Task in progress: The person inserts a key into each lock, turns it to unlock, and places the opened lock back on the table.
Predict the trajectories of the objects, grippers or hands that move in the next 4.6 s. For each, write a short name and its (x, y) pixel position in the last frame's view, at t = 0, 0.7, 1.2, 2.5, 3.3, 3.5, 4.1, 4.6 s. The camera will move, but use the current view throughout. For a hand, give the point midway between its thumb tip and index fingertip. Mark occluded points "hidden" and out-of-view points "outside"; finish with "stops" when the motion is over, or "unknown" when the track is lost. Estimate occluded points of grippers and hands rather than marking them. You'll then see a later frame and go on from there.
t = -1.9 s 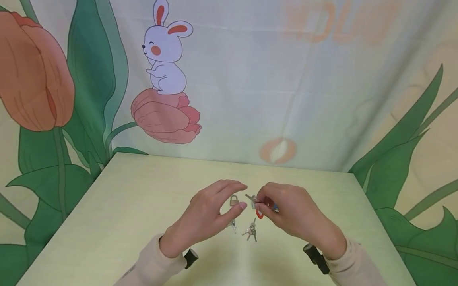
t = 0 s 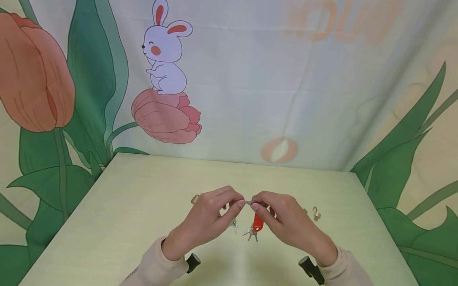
key with red tag: (257, 214) (281, 215) (299, 218) (310, 224) (314, 227) (314, 228) stops
left hand: (236, 199) (240, 189) (256, 185) (272, 188) (271, 198) stops
right hand: (244, 202) (266, 202) (282, 205) (294, 210) (297, 212) stops

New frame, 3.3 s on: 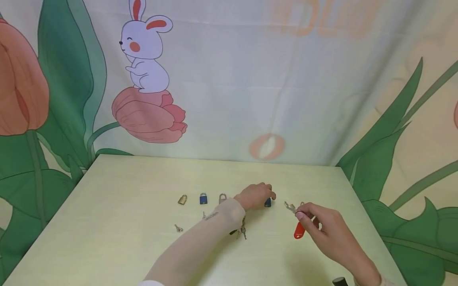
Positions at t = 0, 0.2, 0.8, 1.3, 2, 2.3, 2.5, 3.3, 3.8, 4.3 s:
key with red tag: (299, 223) (300, 224) (300, 226) (300, 227) (299, 226) (298, 225) (297, 223) (292, 213) (283, 207) (274, 205)
large blue padlock: (268, 202) (269, 202) (272, 203) (272, 205) (272, 202) (273, 201) (273, 197) (261, 184) (253, 183) (237, 184)
left hand: (260, 195) (260, 194) (260, 197) (261, 197) (264, 198) (264, 195) (263, 192) (255, 179) (248, 178) (235, 180)
right hand: (283, 209) (283, 209) (284, 210) (284, 211) (283, 211) (281, 210) (280, 208) (275, 198) (268, 193) (260, 192)

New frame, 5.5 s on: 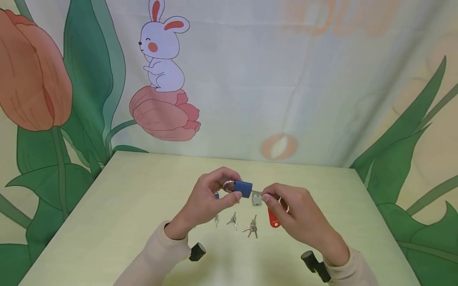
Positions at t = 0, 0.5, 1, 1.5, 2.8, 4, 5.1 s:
key with red tag: (272, 211) (270, 211) (272, 213) (267, 214) (262, 213) (261, 214) (248, 210)
right hand: (253, 194) (252, 194) (253, 194) (250, 195) (247, 195) (247, 195) (242, 193)

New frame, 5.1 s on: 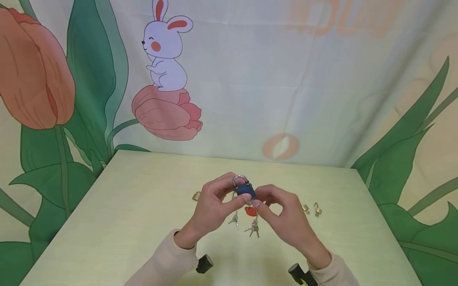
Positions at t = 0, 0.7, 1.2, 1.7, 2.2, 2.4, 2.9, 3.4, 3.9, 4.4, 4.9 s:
key with red tag: (250, 209) (243, 203) (239, 199) hidden hidden hidden (265, 201) (284, 203) (287, 206) (291, 210) (292, 210)
large blue padlock: (245, 190) (249, 200) (248, 193) (247, 188) (251, 188) (253, 185) (261, 183) (280, 187) (288, 191) (286, 199) (288, 200)
left hand: (242, 187) (244, 195) (240, 187) (239, 183) (241, 182) (247, 182) (254, 182) (269, 184) (276, 188) (273, 194) (276, 194)
right hand: (245, 193) (243, 195) (244, 197) (240, 202) (245, 200) (254, 200) (268, 210) (274, 223) (272, 231) stops

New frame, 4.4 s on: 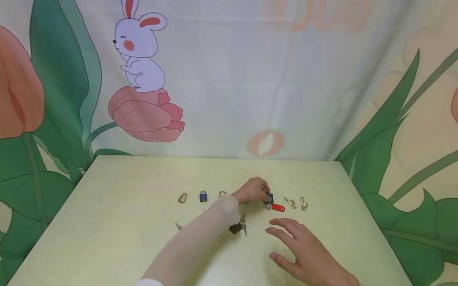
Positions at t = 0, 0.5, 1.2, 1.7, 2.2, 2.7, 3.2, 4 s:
left hand: (260, 191) (263, 191) (261, 179) (249, 171) (230, 176) (216, 188) (214, 190) (215, 193)
right hand: (258, 231) (259, 232) (265, 221) (262, 209) (254, 196) (244, 194) (240, 200) (237, 214)

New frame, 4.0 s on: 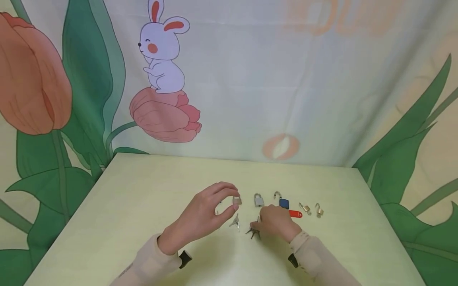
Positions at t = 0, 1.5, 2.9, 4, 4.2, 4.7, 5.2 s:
large bunch of silver keys: (255, 230) (257, 227) (256, 225) (260, 212) (260, 208) (264, 197) (256, 199)
right hand: (250, 218) (250, 219) (249, 218) (253, 208) (256, 205) (259, 196) (251, 197)

